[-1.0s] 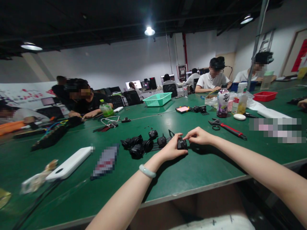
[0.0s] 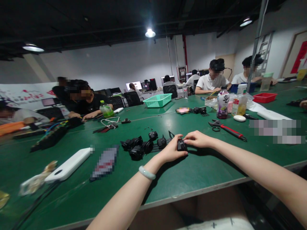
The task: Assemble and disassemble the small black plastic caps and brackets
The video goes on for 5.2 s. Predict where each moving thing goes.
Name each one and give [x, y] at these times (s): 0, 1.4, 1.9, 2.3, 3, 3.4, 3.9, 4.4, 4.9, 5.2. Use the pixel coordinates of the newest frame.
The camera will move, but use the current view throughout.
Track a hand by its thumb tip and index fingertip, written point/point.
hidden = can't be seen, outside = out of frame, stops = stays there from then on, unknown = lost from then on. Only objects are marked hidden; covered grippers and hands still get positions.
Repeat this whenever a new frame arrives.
right hand: [186, 143]/[185, 144] [186, 137]/[187, 142] [188, 133]/[185, 140] [188, 134]/[185, 140] [187, 135]/[189, 143] [188, 136]/[186, 142] [187, 136]/[187, 142] [187, 137]/[191, 145] [187, 138]/[187, 143] [187, 138]/[188, 144]

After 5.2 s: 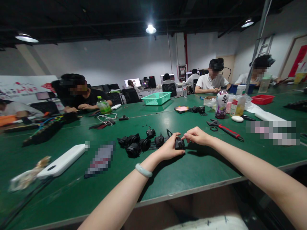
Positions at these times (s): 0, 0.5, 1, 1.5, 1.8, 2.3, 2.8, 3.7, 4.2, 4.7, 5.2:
right hand: [185, 136]/[186, 142] [184, 138]/[187, 144] [185, 137]/[187, 143] [185, 137]/[188, 143] [185, 137]/[187, 143] [184, 136]/[186, 144] [186, 136]/[185, 140] [185, 136]/[185, 141] [185, 147]/[182, 140] [185, 147]/[182, 140] [187, 143]/[183, 135]

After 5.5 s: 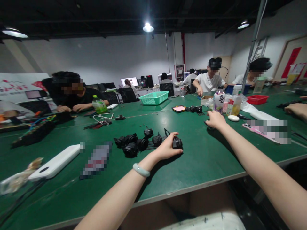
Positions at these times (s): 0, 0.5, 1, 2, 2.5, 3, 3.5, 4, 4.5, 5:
black plastic cap with bracket: [177, 144] [177, 144] [178, 144] [175, 140] stops
red-handled pliers: [221, 127] [220, 125] [220, 125] [216, 116] [201, 128] [197, 135] [194, 136] stops
left hand: [182, 152]/[180, 134] [181, 151]/[180, 134] [180, 151]/[180, 134] [179, 148]/[178, 132] [175, 145]/[178, 131] [172, 147]/[179, 132] [171, 147]/[179, 132] [170, 147]/[177, 132] [169, 144]/[178, 132] [168, 143]/[177, 132]
right hand: [206, 121]/[208, 116] [214, 126]/[218, 124] [211, 125]/[216, 123] [212, 119]/[213, 117] [197, 128]/[194, 126] [192, 137]/[190, 135] stops

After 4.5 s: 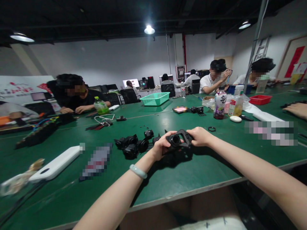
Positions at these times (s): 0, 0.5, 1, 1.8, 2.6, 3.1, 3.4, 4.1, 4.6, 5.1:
left hand: [169, 146]/[179, 133] [168, 145]/[178, 133] [171, 144]/[177, 133] [177, 148]/[175, 130] [179, 151]/[175, 132] [178, 151]/[174, 132] [177, 150]/[173, 131] [177, 150]/[173, 131] [177, 150]/[173, 131] [177, 144]/[172, 128]

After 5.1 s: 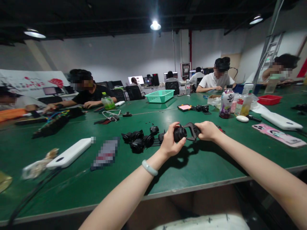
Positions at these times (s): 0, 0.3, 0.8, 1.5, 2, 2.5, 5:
black plastic cap with bracket: [179, 134] [170, 128] [168, 129] [165, 137] [163, 140] [163, 138] [148, 145]
red-handled pliers: [204, 131] [221, 119] [224, 120] [226, 124] [225, 124] [229, 122] hidden
left hand: [184, 140]/[178, 124] [174, 132]/[167, 119] [165, 128]/[169, 121] [166, 138]/[171, 133] [159, 145]/[168, 137] [160, 140]/[167, 133] [164, 130]/[158, 130]
right hand: [200, 133]/[197, 130] [215, 121]/[215, 119] [218, 121]/[219, 120] [220, 125]/[223, 124] [220, 126]/[222, 124] [222, 124]/[226, 122] unknown

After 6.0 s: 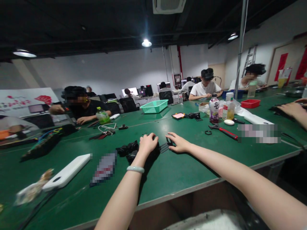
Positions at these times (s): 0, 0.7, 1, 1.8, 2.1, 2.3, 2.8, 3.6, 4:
black plastic cap with bracket: [153, 137] [169, 138] [172, 142] [175, 148] [175, 148] [175, 147] [176, 147] stops
small black plastic ring: [208, 132] [208, 132] [208, 132] [208, 132] [208, 132] [208, 132] [208, 132] [206, 133] [191, 131]
left hand: [157, 137]/[156, 136] [171, 143]/[171, 134] [173, 147]/[172, 140] [175, 155]/[177, 146] [176, 154]/[176, 145] [176, 154]/[177, 144] [179, 154]/[180, 141] [182, 151]/[179, 143] [181, 152]/[178, 143]
right hand: [172, 149]/[166, 138] [175, 145]/[173, 144] [179, 154]/[171, 142] [181, 153]/[173, 144] [181, 153]/[174, 145] [181, 153]/[174, 145] [180, 153]/[173, 144] [208, 137]/[205, 133] [193, 136]/[189, 132]

